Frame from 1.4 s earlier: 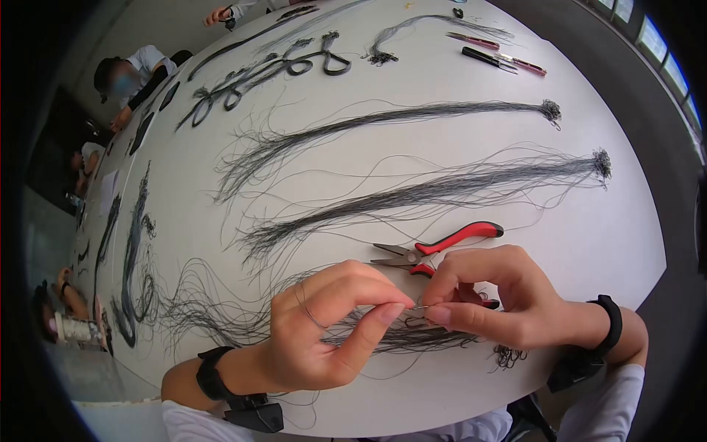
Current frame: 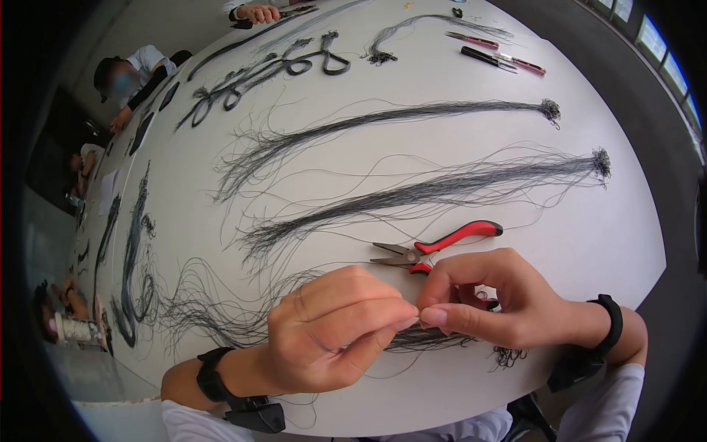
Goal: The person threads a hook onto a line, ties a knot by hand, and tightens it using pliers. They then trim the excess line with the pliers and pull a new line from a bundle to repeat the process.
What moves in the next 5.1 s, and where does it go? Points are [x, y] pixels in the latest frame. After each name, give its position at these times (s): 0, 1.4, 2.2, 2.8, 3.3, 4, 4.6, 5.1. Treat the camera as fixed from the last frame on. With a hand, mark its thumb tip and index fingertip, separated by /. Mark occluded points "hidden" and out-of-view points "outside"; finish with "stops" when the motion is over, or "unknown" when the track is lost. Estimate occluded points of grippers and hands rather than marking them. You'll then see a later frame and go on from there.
fishing hook with line: [420, 316] [420, 309] [419, 308] [420, 304] [424, 304] [433, 305] [421, 301] [424, 310]
right hand: [429, 319]/[428, 321] [436, 314]/[435, 319] [434, 312]/[441, 311] [440, 302]/[443, 296] [440, 292]/[442, 303] [446, 295]/[443, 314] [450, 308]/[443, 308] [449, 315]/[437, 320]

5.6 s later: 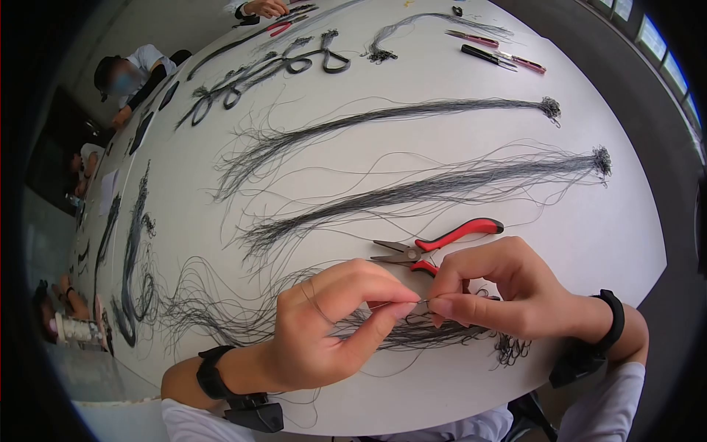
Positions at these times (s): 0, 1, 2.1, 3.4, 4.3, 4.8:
fishing hook with line: [425, 302] [428, 315] [425, 315] [485, 152] [522, 183] hidden
left hand: [395, 306]/[405, 299] [398, 311]/[411, 308] [399, 318]/[410, 309] [276, 177]/[293, 190] [216, 216]/[217, 214] [418, 316]/[412, 303]
right hand: [443, 312]/[440, 322] [447, 318]/[445, 323] [441, 320]/[437, 329] [583, 146]/[582, 160] [609, 162]/[610, 172] [570, 183]/[568, 190]

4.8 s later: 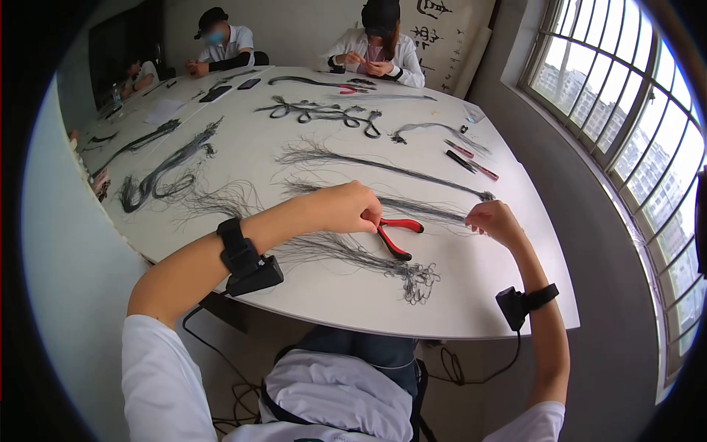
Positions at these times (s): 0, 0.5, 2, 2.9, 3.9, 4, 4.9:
fishing hook with line: hidden [370, 231] [387, 223] [390, 230] [406, 213] [407, 204] [393, 221]
left hand: [370, 228]/[368, 226] [358, 243]/[358, 242] [379, 228]/[375, 230] [386, 237]/[383, 235] [406, 215]/[406, 246] [405, 207]/[405, 238] [360, 145]/[387, 147]
right hand: [470, 219]/[470, 224] [399, 233]/[400, 230] [396, 214]/[397, 227] [397, 232]/[393, 233] [410, 213]/[409, 212] [409, 214]/[409, 214] [399, 240]/[401, 239]

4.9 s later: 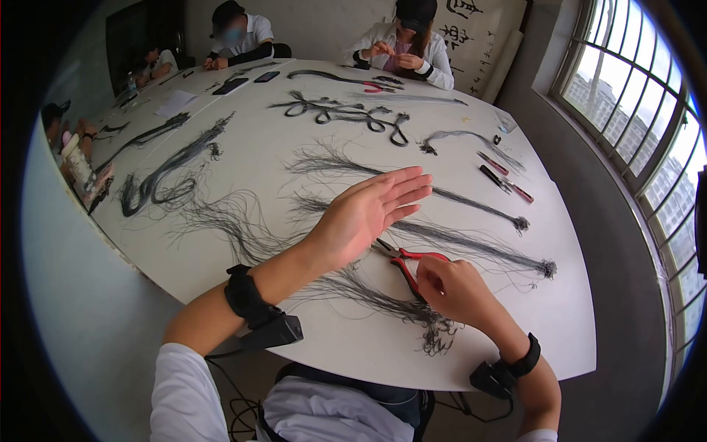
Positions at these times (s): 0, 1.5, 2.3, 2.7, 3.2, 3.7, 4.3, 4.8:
fishing hook with line: [421, 263] [465, 233] [446, 242] [456, 227] [401, 263] [403, 273] [423, 261] [423, 261]
left hand: [387, 168]/[420, 168] [439, 232]/[446, 298] [432, 245]/[422, 289] [429, 229]/[435, 288] [382, 159]/[434, 163] [412, 210]/[433, 228] [423, 256]/[418, 277] [417, 266]/[422, 271]
right hand: [424, 281]/[426, 279] [494, 227]/[481, 238] [464, 227]/[456, 235] [478, 218]/[471, 225] [412, 284]/[410, 279] [415, 295]/[413, 292] [440, 269]/[436, 266] [443, 265]/[433, 261]

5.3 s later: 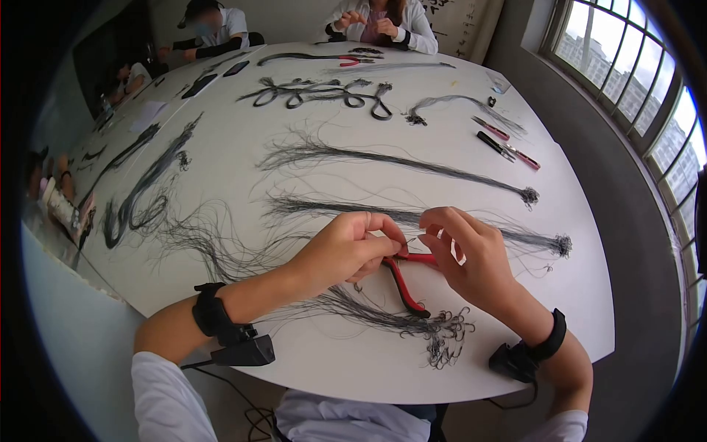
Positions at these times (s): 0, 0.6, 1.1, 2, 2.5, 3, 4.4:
red-handled pliers: [404, 269] [402, 268] [432, 235] [437, 247] [437, 253] [436, 258] hidden
fishing hook with line: [407, 242] [397, 227] [385, 211] [391, 218] [393, 229] [395, 241] [392, 230]
left hand: [396, 247]/[400, 248] [386, 230]/[394, 232] [372, 218]/[383, 220] [375, 224]/[392, 224] [383, 233]/[391, 238] [385, 242]/[387, 244] [379, 233]/[380, 240]
right hand: [429, 238]/[427, 232] [396, 292]/[414, 273] [440, 236]/[447, 248] [423, 253]/[438, 239] [421, 258]/[428, 233] [422, 263]/[428, 240] unknown

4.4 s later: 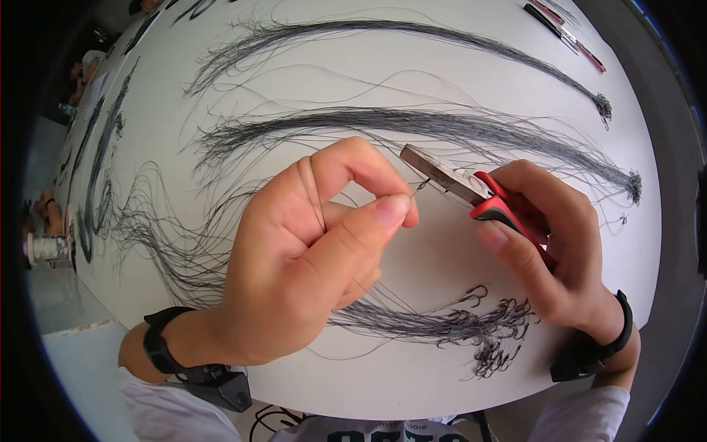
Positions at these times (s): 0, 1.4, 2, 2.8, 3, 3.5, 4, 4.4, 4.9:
red-handled pliers: hidden [483, 191] [498, 229] stops
fishing hook with line: [421, 187] [432, 188] [487, 285] [496, 312] [497, 320] [490, 324] [496, 330] [492, 332] [493, 336]
left hand: [387, 197]/[393, 213] [403, 207]/[406, 218] [448, 310]/[453, 306] [447, 311]/[487, 316] [450, 319]/[491, 320] [440, 328]/[482, 321] [449, 326]/[483, 327] [443, 328]/[478, 331] [439, 333]/[477, 337]

